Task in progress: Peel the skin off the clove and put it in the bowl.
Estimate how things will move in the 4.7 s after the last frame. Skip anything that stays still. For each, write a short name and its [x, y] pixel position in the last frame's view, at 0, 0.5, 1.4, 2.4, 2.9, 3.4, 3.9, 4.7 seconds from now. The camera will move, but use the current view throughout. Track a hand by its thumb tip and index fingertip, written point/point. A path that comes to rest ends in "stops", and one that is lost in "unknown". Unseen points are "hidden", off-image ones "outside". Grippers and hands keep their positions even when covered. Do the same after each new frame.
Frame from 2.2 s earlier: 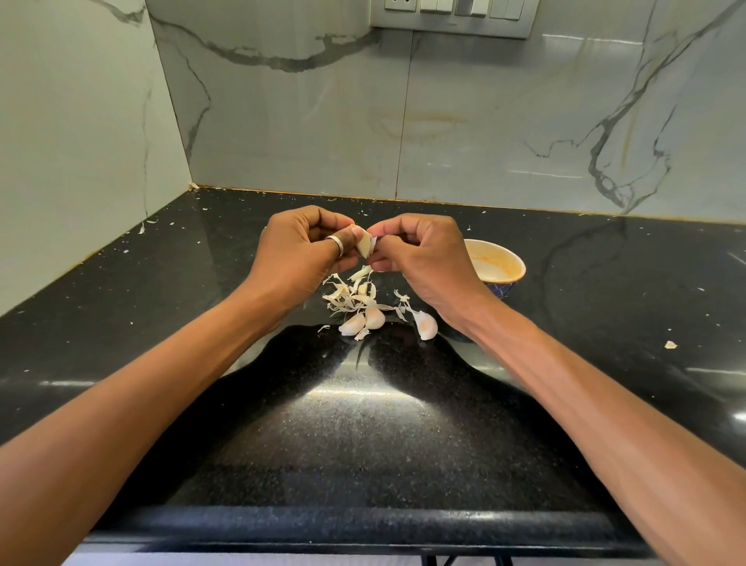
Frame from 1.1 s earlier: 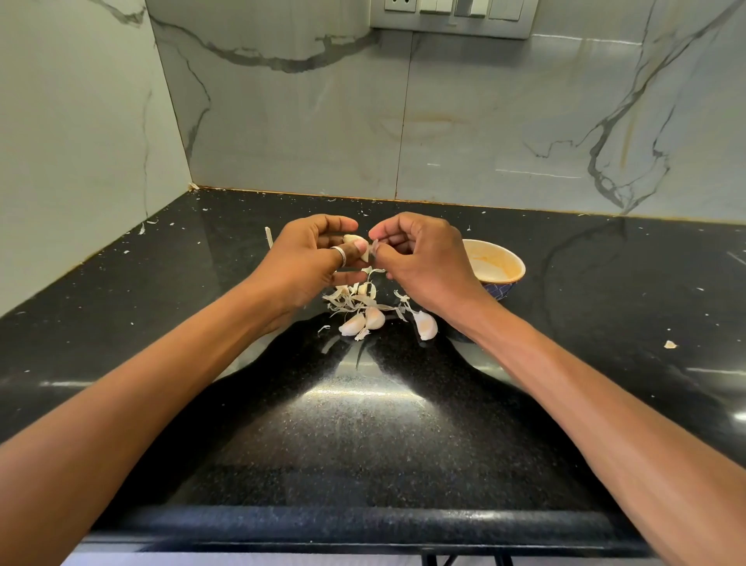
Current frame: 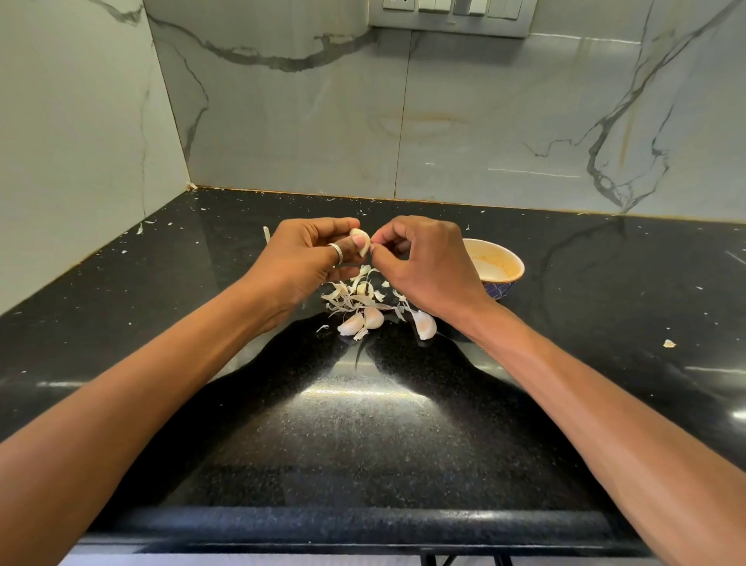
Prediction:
left hand: [361, 241]/[361, 225] [366, 263]/[366, 235] [365, 263]/[364, 235] [362, 268]/[368, 230] [367, 259]/[371, 242] [364, 262]/[378, 251] [359, 269]/[379, 261] [366, 261]/[374, 257]

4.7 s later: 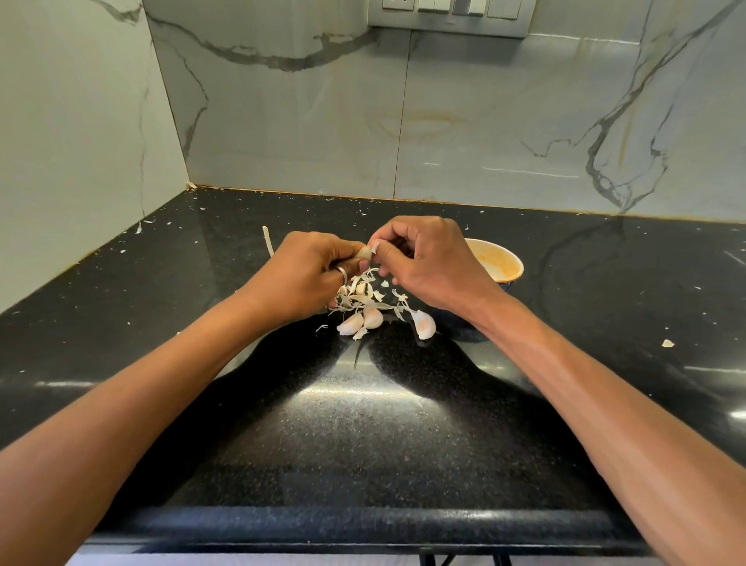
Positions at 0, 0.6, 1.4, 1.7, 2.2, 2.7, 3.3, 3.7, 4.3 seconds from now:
garlic clove: [365, 251] [366, 252] [364, 253] [364, 254] [366, 248] [361, 234] [344, 214] [353, 226] [359, 232]
left hand: [365, 261]/[374, 256] [368, 263]/[374, 246] [365, 258]/[367, 246] [366, 262]/[369, 248] [373, 258]/[365, 239] [369, 244]/[358, 222] [351, 219]/[340, 202] [358, 236]/[351, 211] [366, 245]/[358, 218]

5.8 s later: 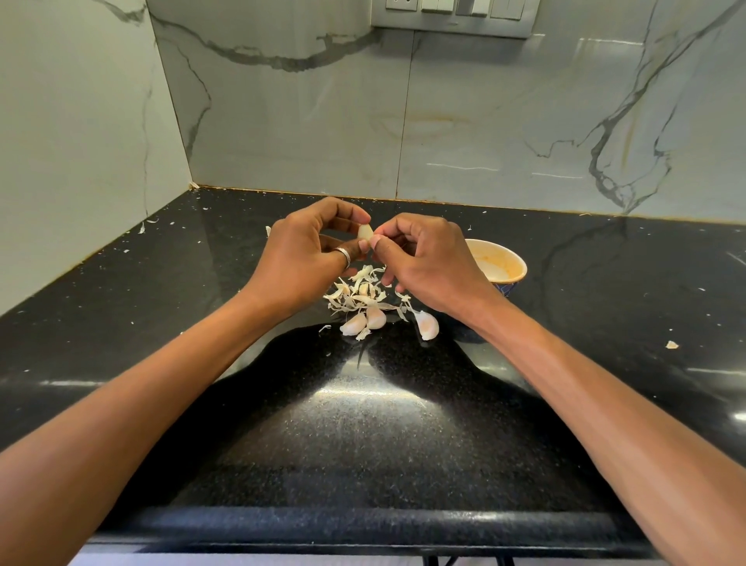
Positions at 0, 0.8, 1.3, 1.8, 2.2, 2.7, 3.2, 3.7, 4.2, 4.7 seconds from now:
left hand: [367, 244]/[367, 220] [364, 246]/[367, 222] [368, 247]/[370, 222] [362, 246]/[370, 214] [347, 237]/[360, 206] [355, 240]/[365, 209] [356, 241]/[368, 219] [358, 241]/[366, 220] [355, 235]/[367, 227] [362, 241]/[368, 219]
right hand: [375, 238]/[373, 246] [388, 245]/[378, 246] [379, 240]/[373, 246] [382, 238]/[376, 247] [389, 230]/[385, 244] [373, 240]/[373, 239] [366, 246]/[371, 237] [368, 249]/[373, 235] [370, 243]/[372, 225] [385, 229]/[380, 227]

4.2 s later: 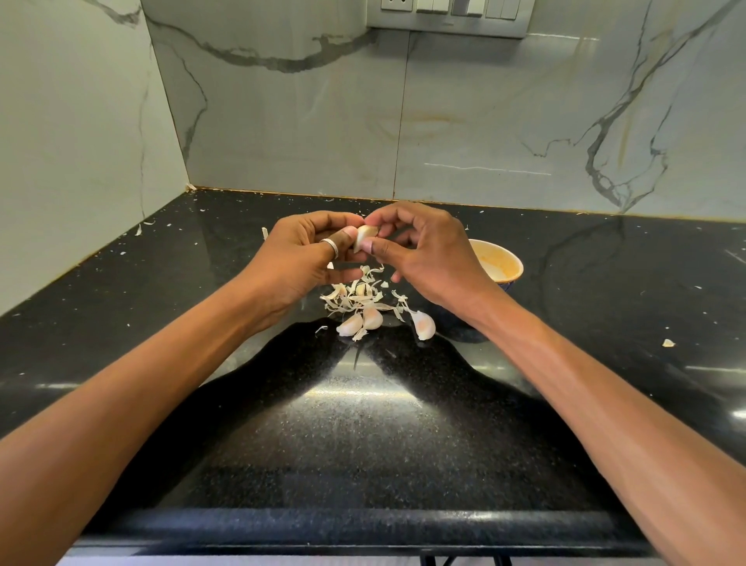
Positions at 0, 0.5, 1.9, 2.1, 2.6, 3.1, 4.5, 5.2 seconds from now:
right hand: [366, 244]/[368, 225] [381, 229]/[376, 228] [375, 243]/[369, 249] [378, 245]/[371, 252] [379, 236]/[370, 245] [385, 230]/[379, 240] [374, 240]/[370, 244] [364, 235]/[373, 242]

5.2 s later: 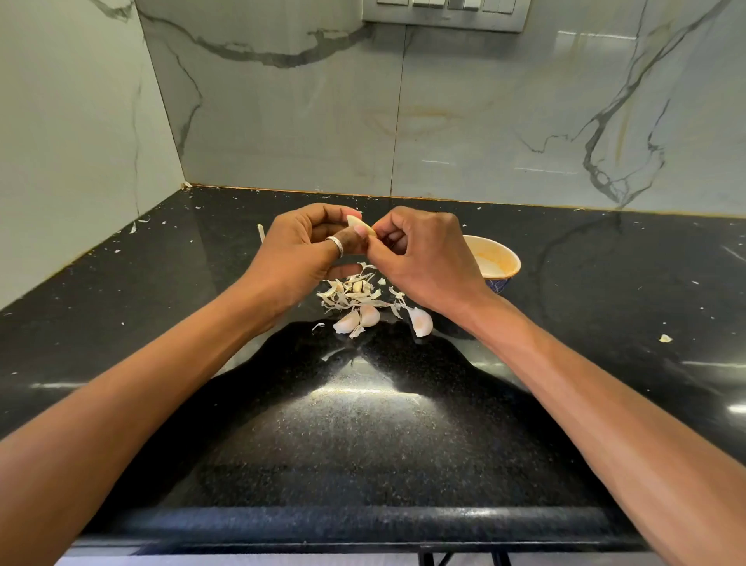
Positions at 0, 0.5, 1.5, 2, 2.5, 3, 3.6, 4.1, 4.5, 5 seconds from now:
garlic clove: [360, 226] [350, 224] [353, 230] [352, 230] [354, 231] [356, 238] [351, 238] [349, 229] [357, 228] [362, 225]
left hand: [362, 232]/[360, 219] [345, 231]/[350, 215] [345, 235]/[359, 215] [345, 235]/[359, 216] [346, 238]/[359, 216] [348, 242]/[366, 224] [345, 244]/[363, 222] [338, 235]/[358, 213] [347, 236]/[361, 217] [364, 244]/[365, 215]
right hand: [360, 231]/[370, 239] [368, 233]/[363, 233] [370, 239]/[371, 244] [365, 243]/[367, 247] [368, 244]/[365, 245] [378, 231]/[380, 238] [392, 219]/[391, 225] [359, 238]/[368, 223] [360, 243]/[362, 215] [369, 236]/[364, 224]

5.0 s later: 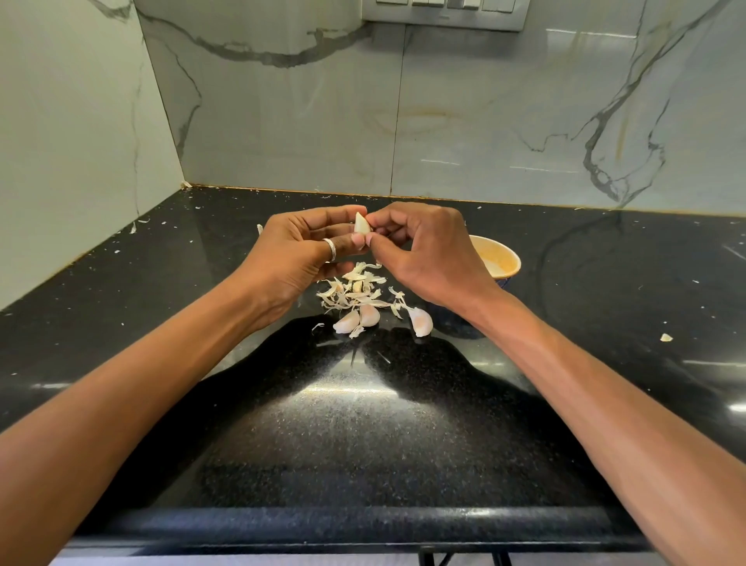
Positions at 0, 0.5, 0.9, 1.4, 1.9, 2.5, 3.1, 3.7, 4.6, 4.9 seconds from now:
garlic clove: [361, 225] [360, 233] [364, 235] [367, 234] [395, 219] [462, 247] hidden hidden hidden hidden
left hand: [364, 244]/[365, 215] [362, 246]/[367, 217] [362, 246]/[371, 221] [365, 242]/[370, 227] [349, 234]/[359, 223] [356, 253]/[332, 255] [335, 240]/[339, 239] [300, 171]/[338, 237] [320, 200]/[334, 207] [337, 217]/[342, 218]
right hand: [369, 236]/[364, 224] [373, 235]/[365, 232] [369, 232]/[371, 237] [363, 233]/[375, 238] [394, 205]/[392, 206] [449, 234]/[456, 239] [456, 236]/[460, 246] [408, 223]/[403, 227] [366, 284]/[352, 282] [362, 286]/[359, 285]

